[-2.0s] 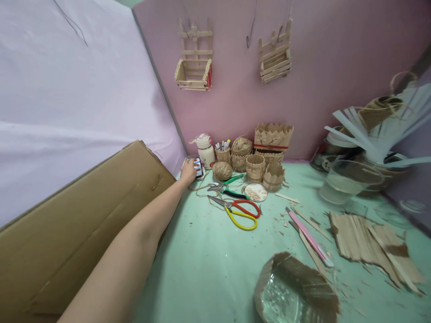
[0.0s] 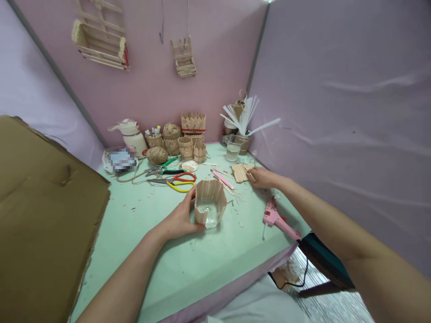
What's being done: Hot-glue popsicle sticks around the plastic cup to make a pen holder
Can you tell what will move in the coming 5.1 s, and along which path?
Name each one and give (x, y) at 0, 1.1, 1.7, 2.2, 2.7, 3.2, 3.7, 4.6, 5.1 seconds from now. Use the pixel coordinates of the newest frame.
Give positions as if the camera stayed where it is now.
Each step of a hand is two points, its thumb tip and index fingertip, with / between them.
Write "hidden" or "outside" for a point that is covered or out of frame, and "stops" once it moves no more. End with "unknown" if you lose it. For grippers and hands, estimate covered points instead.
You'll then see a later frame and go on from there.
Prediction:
wooden popsicle stick: hidden hidden hidden (248, 160) (231, 185) (202, 230) (199, 238) (222, 245) (208, 239)
pink hot glue gun: (277, 219) (277, 219) (277, 219) (277, 219) (277, 219) (277, 219) (277, 219) (276, 217) (267, 223)
left hand: (204, 228)/(198, 183) (202, 228)/(196, 183) (202, 233)/(196, 183) (203, 235)/(196, 183) (187, 230)/(184, 212) (177, 234)/(182, 226) (185, 233)/(185, 229) (213, 232)/(212, 233) (202, 223)/(198, 226)
right hand: (253, 183)/(247, 175) (244, 172)/(241, 164) (243, 167)/(242, 164) (250, 145)/(250, 147) unknown

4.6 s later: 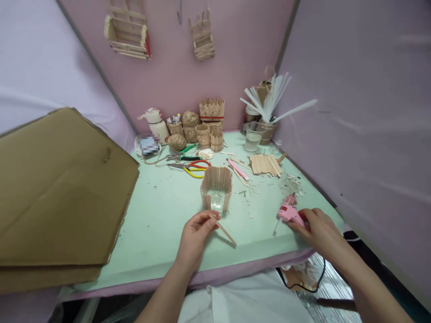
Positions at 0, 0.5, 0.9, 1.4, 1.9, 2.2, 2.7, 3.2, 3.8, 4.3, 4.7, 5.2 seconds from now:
wooden popsicle stick: (224, 230) (211, 222) (196, 228) (194, 218) (199, 217) stops
pink hot glue gun: (292, 214) (277, 218) (259, 223) (225, 240) (230, 234) (228, 234) (227, 234) (230, 232) (232, 230) (234, 229) (236, 227) (239, 224)
left hand: (216, 216)/(216, 217) (206, 207)/(204, 208) (186, 214)/(186, 211) (188, 218)/(186, 214) (193, 219)/(191, 215) stops

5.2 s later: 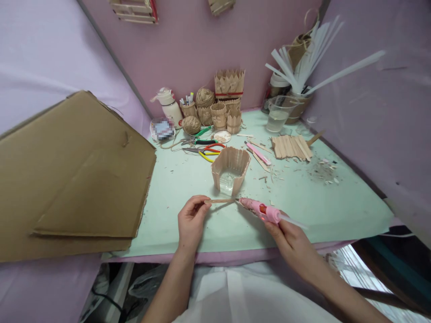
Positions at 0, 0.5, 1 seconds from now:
pink hot glue gun: (261, 211) (326, 195) (322, 201)
left hand: (209, 202)/(208, 200) (201, 198)/(197, 195) (206, 197)/(204, 194)
right hand: (267, 221)/(255, 213) (326, 202)/(326, 203) (313, 204)/(326, 190)

